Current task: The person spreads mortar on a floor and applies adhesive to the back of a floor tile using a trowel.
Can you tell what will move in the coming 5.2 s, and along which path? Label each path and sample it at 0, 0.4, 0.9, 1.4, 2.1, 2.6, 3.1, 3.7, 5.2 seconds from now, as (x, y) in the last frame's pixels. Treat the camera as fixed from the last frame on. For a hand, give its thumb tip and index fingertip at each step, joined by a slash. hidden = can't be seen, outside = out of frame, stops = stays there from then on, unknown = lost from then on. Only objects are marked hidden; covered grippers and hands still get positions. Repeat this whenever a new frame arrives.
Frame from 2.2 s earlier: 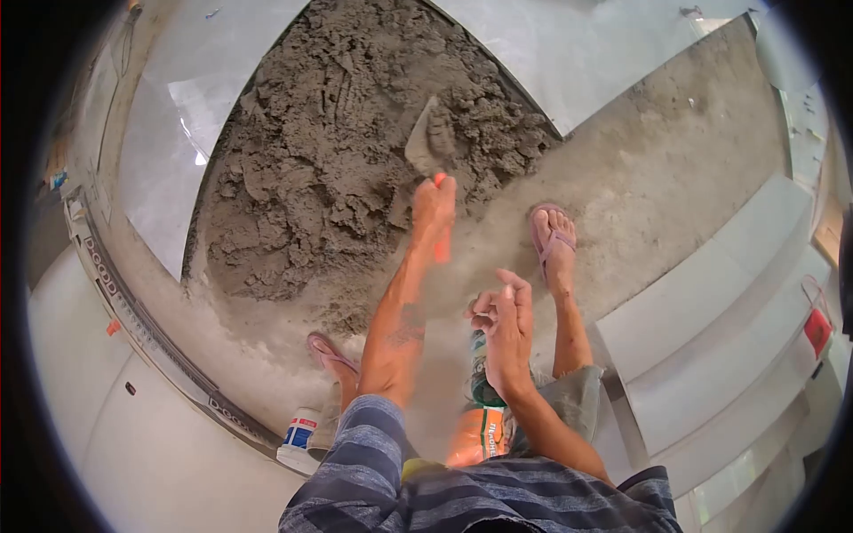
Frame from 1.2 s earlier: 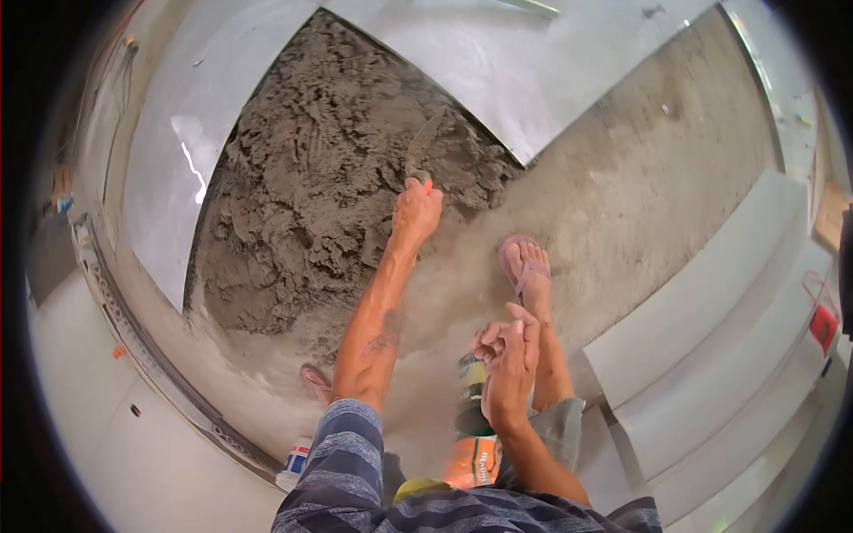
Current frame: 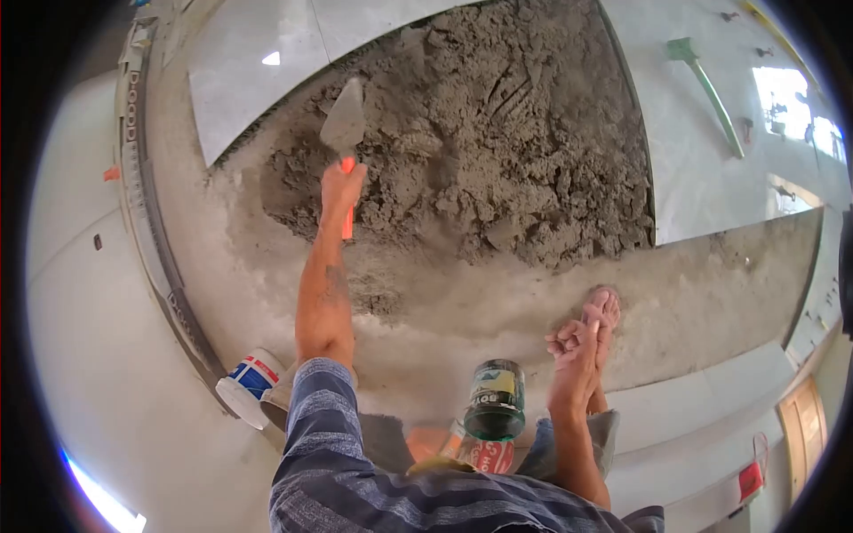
trowel with orange handle: (346, 149) (419, 209) (536, 159) (523, 185) (478, 281) (571, 291) (538, 250) (442, 203) (313, 168)
left hand: (366, 170)/(359, 180) (426, 236)/(417, 238) (536, 182)/(525, 189) (526, 209)/(510, 199) (488, 296)/(474, 290) (575, 315)/(564, 305) (538, 269)/(525, 261) (439, 217)/(429, 204) (326, 173)/(328, 185)
right hand: (590, 325)/(587, 312) (568, 333)/(562, 324) (614, 324)/(603, 311) (603, 328)/(590, 318) (550, 370)/(541, 357) (588, 385)/(579, 371) (594, 389)/(587, 374) (518, 367)/(516, 356) (489, 310)/(488, 302)

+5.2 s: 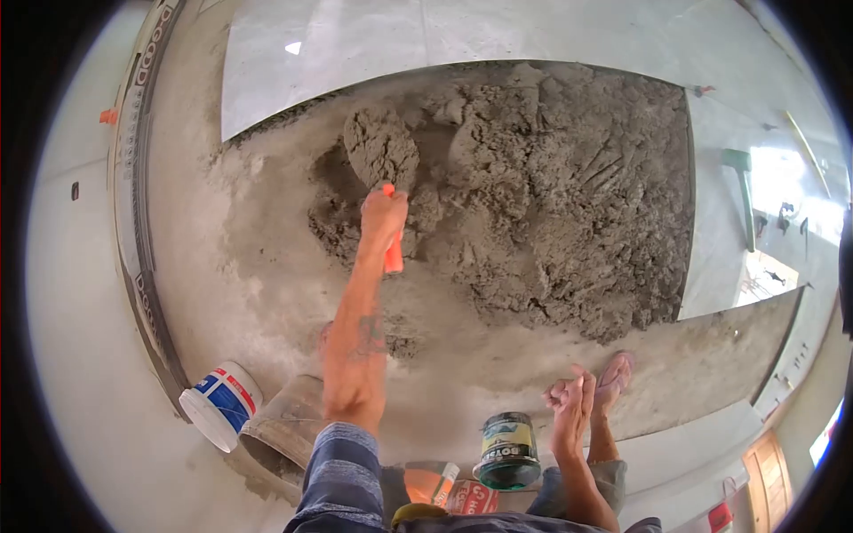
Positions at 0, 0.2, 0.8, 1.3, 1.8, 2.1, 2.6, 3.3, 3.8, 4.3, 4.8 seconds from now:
trowel with orange handle: (386, 184) (436, 158) (486, 138) (509, 136) (477, 105) (409, 200) (429, 250) (412, 263) (414, 315) (437, 331) (455, 321)
left hand: (403, 195)/(398, 209) (451, 167)/(435, 171) (513, 132)/(495, 141) (527, 151)/(518, 160) (469, 121)/(464, 109) (409, 222)/(401, 202) (431, 277)/(417, 255) (427, 283)/(403, 266) (424, 320)/(406, 317) (445, 345)/(429, 333) (464, 336)/(452, 330)
right hand: (581, 379)/(574, 370) (590, 375)/(581, 367) (595, 366)/(584, 359) (597, 365)/(584, 358) (596, 369)/(587, 361) (580, 379)/(569, 372) (575, 401)/(564, 393) (578, 414)/(568, 407) (586, 416)/(576, 407) (568, 420)/(558, 411) (583, 417)/(572, 409)

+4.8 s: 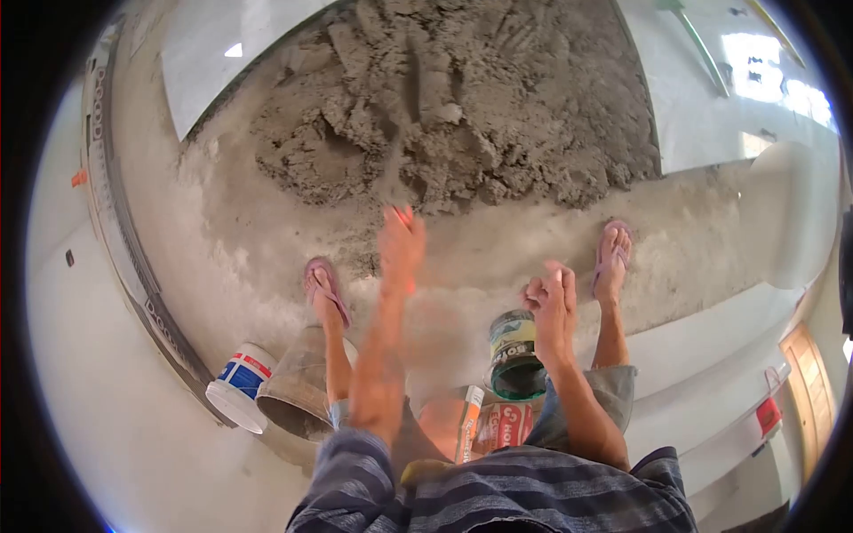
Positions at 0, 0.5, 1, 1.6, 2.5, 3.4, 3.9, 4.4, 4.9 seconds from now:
trowel with orange handle: (399, 204) (444, 251) (481, 232) (466, 243) (413, 107) (315, 91) (313, 53) (301, 61) (349, 22)
left hand: (411, 216)/(399, 214) (459, 266)/(448, 257) (493, 248)/(482, 247) (473, 267)/(463, 261) (421, 128)/(413, 128) (321, 99)/(314, 106) (320, 63)/(318, 71) (315, 64)/(314, 73) (366, 20)/(368, 26)
right hand: (559, 271)/(545, 266) (580, 277)/(565, 270) (638, 274)/(621, 266) (616, 278)/(599, 269) (563, 252)/(550, 248) (519, 212)/(510, 214) (535, 201)/(524, 201) (534, 197)/(521, 197) (572, 197)/(557, 197)

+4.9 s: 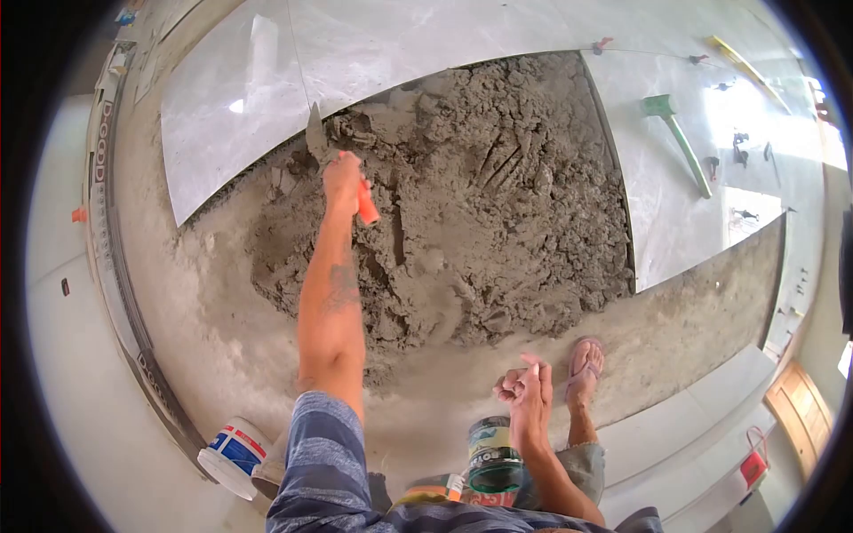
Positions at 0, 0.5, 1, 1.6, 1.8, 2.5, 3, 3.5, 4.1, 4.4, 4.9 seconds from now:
trowel with orange handle: (336, 156) (504, 126) (439, 183) (506, 256) (509, 254) (366, 347) (337, 309) (329, 295) (300, 239) (297, 219) (318, 281)
left hand: (352, 156)/(355, 162) (511, 131)/(501, 138) (449, 187)/(443, 199) (514, 274)/(500, 270) (517, 264)/(505, 269) (380, 363)/(369, 360) (353, 321)/(344, 324) (333, 290)/(331, 292) (313, 237)/(302, 246) (298, 212)/(305, 230) (317, 275)/(321, 282)
right hand: (534, 369)/(523, 362) (621, 348)/(603, 344) (595, 356)/(578, 350) (605, 364)/(587, 355) (602, 375)/(585, 365) (509, 414)/(500, 408) (479, 418)/(478, 406) (485, 404)/(477, 397) (490, 375)/(481, 371) (470, 358)/(464, 354) (452, 374)/(447, 370)

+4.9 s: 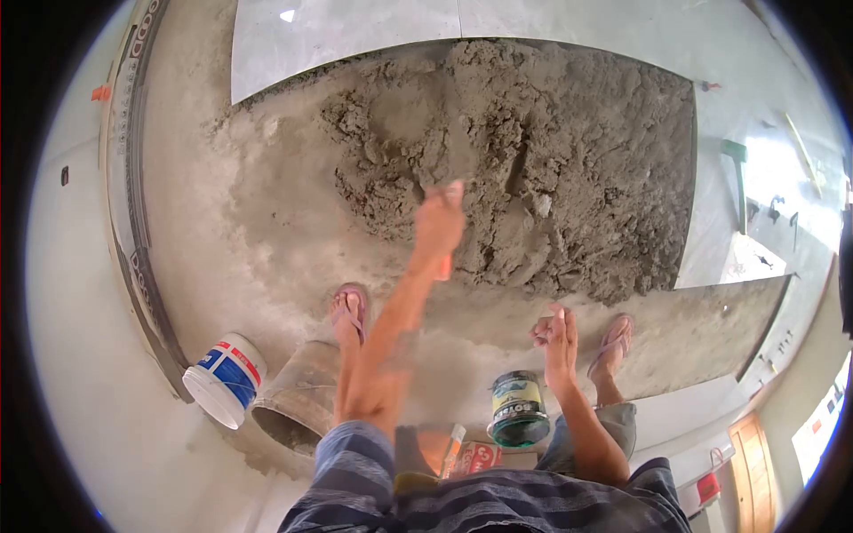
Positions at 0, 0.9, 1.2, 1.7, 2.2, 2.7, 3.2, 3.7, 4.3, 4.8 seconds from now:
trowel with orange handle: (446, 191) (472, 218) (417, 234) (444, 282) (398, 302) (448, 326) (469, 216) (452, 280) (513, 287) (548, 299)
left hand: (457, 183)/(441, 194) (478, 217)/(465, 230) (424, 235)/(411, 244) (448, 283)/(437, 287) (405, 290)/(403, 309) (453, 330)/(450, 341) (475, 233)/(457, 222) (462, 297)/(450, 278) (521, 298)/(505, 293) (558, 299)/(554, 301)
right hand: (565, 313)/(552, 309) (584, 305)/(569, 300) (582, 303)/(568, 296) (573, 322)/(559, 317) (561, 355)/(551, 352) (581, 370)/(569, 364) (597, 374)/(581, 365) (602, 372)/(587, 368) (634, 379)/(618, 373) (653, 382)/(639, 373)

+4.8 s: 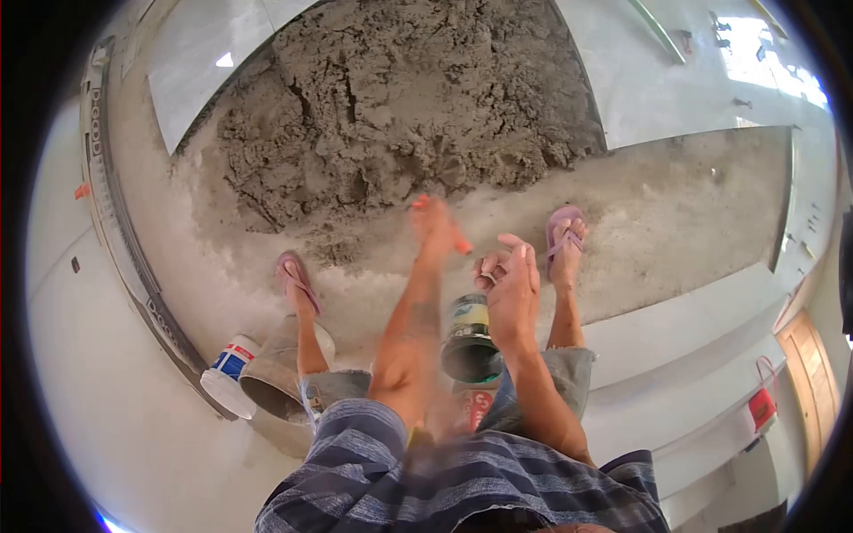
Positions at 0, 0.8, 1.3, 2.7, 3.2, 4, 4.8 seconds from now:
trowel with orange handle: (424, 201) (443, 124) (487, 139) (516, 178) (495, 152) (207, 297) (272, 293)
left hand: (435, 197)/(435, 202) (457, 127)/(454, 129) (499, 146)/(481, 148) (522, 188)/(508, 181) (502, 179)/(487, 167) (214, 300)/(217, 309) (272, 301)/(270, 286)
right hand: (521, 246)/(501, 240) (564, 240)/(543, 231) (593, 229)/(572, 221) (586, 235)/(568, 228) (550, 221)/(539, 214) (239, 428)/(251, 430) (301, 456)/(329, 450)

